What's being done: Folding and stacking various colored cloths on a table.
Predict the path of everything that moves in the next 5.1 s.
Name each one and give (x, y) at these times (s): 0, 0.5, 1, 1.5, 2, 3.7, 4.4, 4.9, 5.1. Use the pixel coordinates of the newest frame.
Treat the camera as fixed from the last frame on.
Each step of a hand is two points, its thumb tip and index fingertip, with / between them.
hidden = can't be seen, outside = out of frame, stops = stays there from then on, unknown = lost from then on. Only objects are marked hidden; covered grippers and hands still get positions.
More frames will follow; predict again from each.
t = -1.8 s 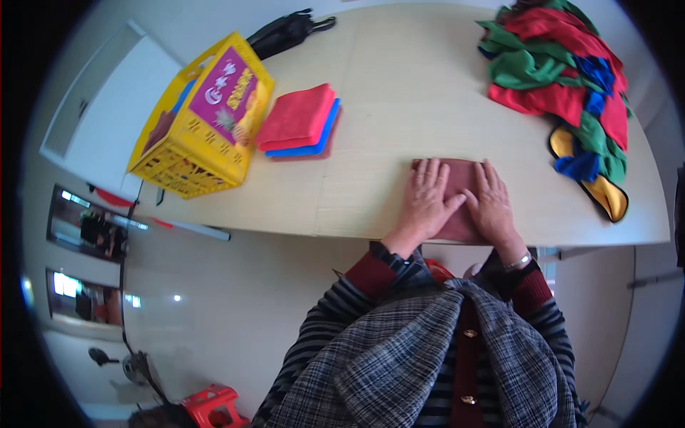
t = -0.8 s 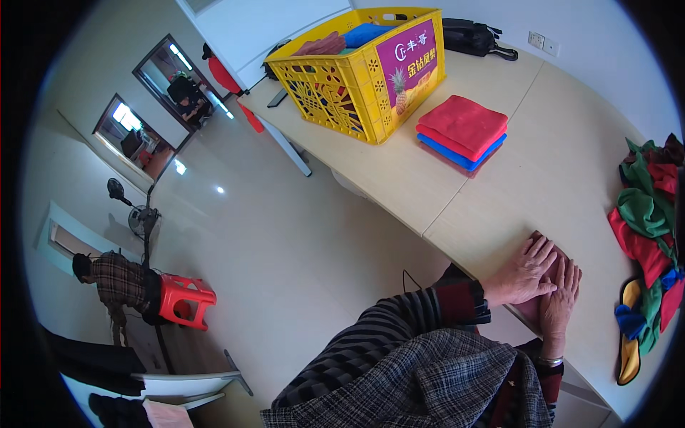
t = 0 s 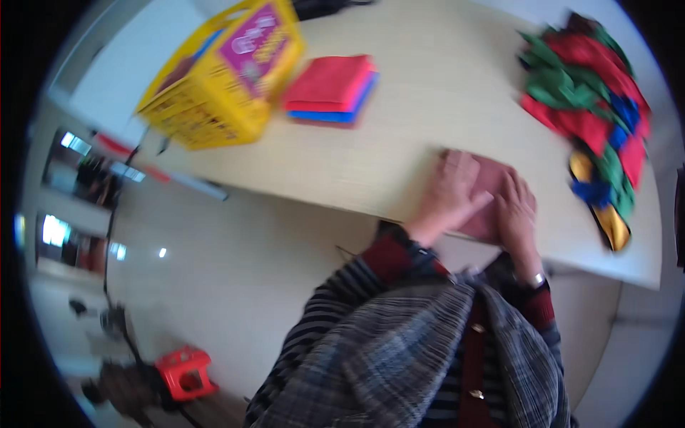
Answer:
brown folded cloth: (476, 196) (476, 196) (476, 196) (476, 196) (476, 196) (476, 196) (476, 196) (452, 207) (430, 215)
left hand: (489, 197)/(476, 163) (491, 212)/(481, 171) (482, 214)/(473, 173) (467, 206)/(457, 169) (477, 205)/(471, 168) (465, 211)/(459, 176) (471, 210)/(466, 175) (415, 242)/(418, 241) (396, 224)/(402, 212)
right hand: (503, 198)/(511, 175) (475, 192)/(485, 167) (470, 192)/(488, 164) (478, 198)/(498, 173) (474, 187)/(484, 162) (502, 206)/(514, 181) (477, 179)/(485, 157) (457, 190)/(473, 166) (442, 205)/(456, 178)

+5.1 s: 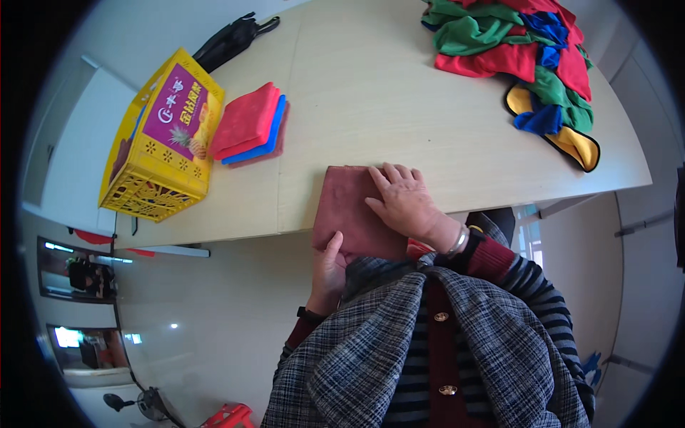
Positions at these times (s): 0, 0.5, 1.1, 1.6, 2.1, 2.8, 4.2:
brown folded cloth: (362, 211) (236, 136) (241, 106) (236, 115) stops
red cloth: (492, 62) (492, 62) (492, 62) (492, 62) (495, 60) (477, 58) (423, 134)
left hand: (336, 231)/(341, 218) (191, 146)/(202, 129) (210, 122)/(219, 115) (197, 154)/(200, 152) (294, 198)/(296, 198) (320, 198)/(319, 197) (436, 178)/(436, 166)
right hand: (372, 196)/(378, 165) (425, 189)/(425, 164) (427, 190)/(429, 165) (473, 150)/(474, 140) (528, 77)/(528, 79) (470, 77)/(470, 76) (477, 168)/(482, 162)

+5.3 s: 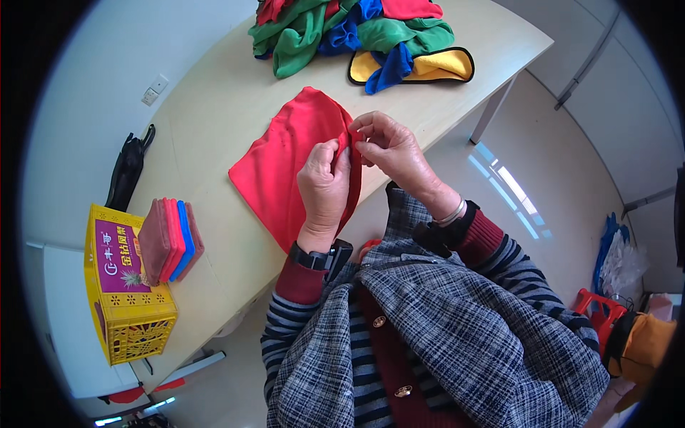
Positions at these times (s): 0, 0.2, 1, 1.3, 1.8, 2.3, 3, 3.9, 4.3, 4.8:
red cloth: (291, 163) (294, 162) (293, 160) (294, 161) (296, 168) (304, 181) (231, 144) (232, 148) (283, 190) (286, 192)
left hand: (345, 149)/(340, 142) (347, 150)/(343, 141) (346, 147)/(345, 137) (356, 160)/(355, 148) (298, 250)/(287, 232) (269, 265)/(262, 257) (133, 218)/(136, 210) (175, 216)/(175, 208) (265, 279)/(264, 273) (259, 275)/(257, 270)
right hand: (356, 144)/(351, 128) (355, 149)/(349, 135) (352, 144)/(349, 134) (355, 142)/(353, 135) (362, 121)/(355, 121) (385, 170)/(378, 163) (295, 18)/(290, 15) (311, 104)/(304, 100) (375, 171)/(370, 168) (379, 187)/(376, 184)

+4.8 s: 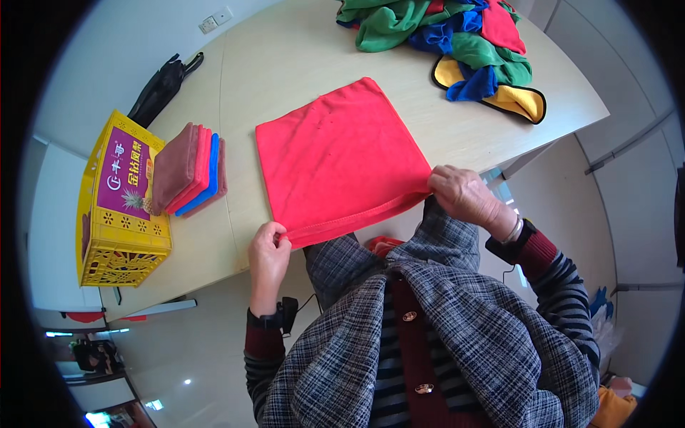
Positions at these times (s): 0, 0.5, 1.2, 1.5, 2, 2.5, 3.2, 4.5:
red cloth: (341, 163) (321, 168) (325, 172) (345, 157) stops
left hand: (281, 237)/(281, 232) (227, 178)/(230, 168) (240, 174)/(238, 171) (262, 133)/(258, 125) (312, 212)/(300, 184) (301, 170)/(290, 145) (301, 152)/(281, 130) (303, 248)/(298, 226)
right hand: (438, 190)/(437, 186) (335, 259)/(330, 252) (409, 144)/(412, 136) (436, 159)/(439, 154) (385, 183)/(378, 151) (366, 138)/(361, 112) (364, 121)/(368, 91) (439, 191)/(429, 154)

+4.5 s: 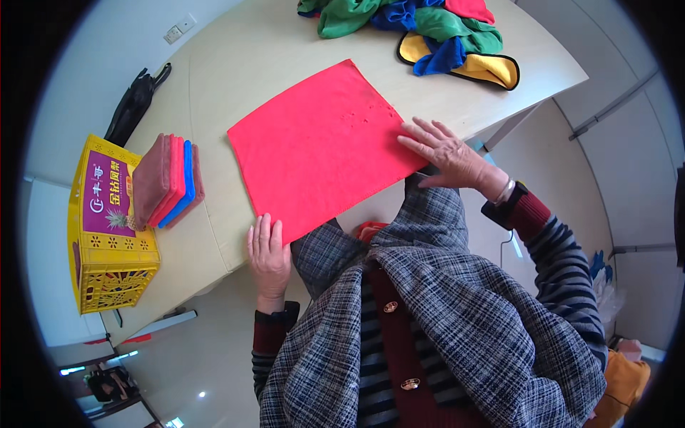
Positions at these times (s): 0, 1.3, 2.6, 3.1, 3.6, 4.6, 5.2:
left hand: (286, 242)/(277, 220) (238, 153)/(239, 162) (250, 209)/(232, 196) (284, 179)/(266, 161) (282, 181)/(261, 160) (326, 201)/(323, 180) (302, 200)/(292, 182)
right hand: (417, 167)/(401, 131) (358, 88)/(363, 87) (391, 112)/(395, 104) (304, 160)/(301, 129) unknown

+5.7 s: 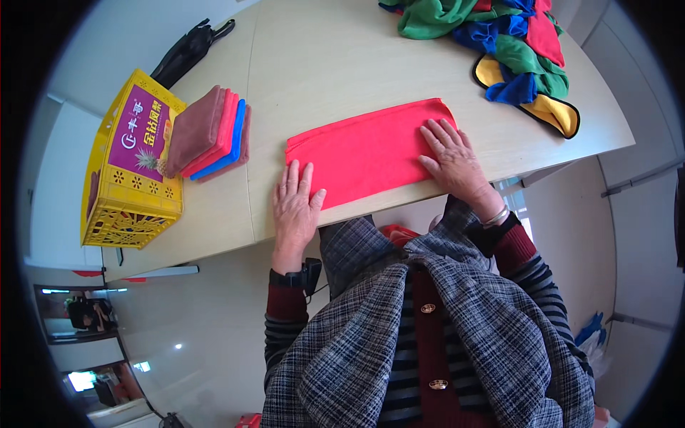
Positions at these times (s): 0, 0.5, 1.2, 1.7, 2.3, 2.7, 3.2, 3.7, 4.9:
red cloth: (375, 152) (375, 152) (375, 152) (349, 168) (373, 148) (387, 147) stops
left hand: (324, 190)/(310, 163) (329, 167)/(311, 142) (308, 156)/(307, 148) (278, 167)/(281, 154) (352, 100)/(353, 100) (407, 113)/(401, 114) (416, 141)/(401, 141) (382, 195)/(386, 165) (388, 215)/(390, 182)
right hand: (422, 157)/(424, 126) (403, 136)/(405, 108) (387, 144)/(387, 114) (346, 158)/(348, 127) (366, 200)/(358, 172) (378, 223)/(375, 195) (380, 220)/(374, 194) (402, 231)/(386, 205) (391, 146)/(398, 117)

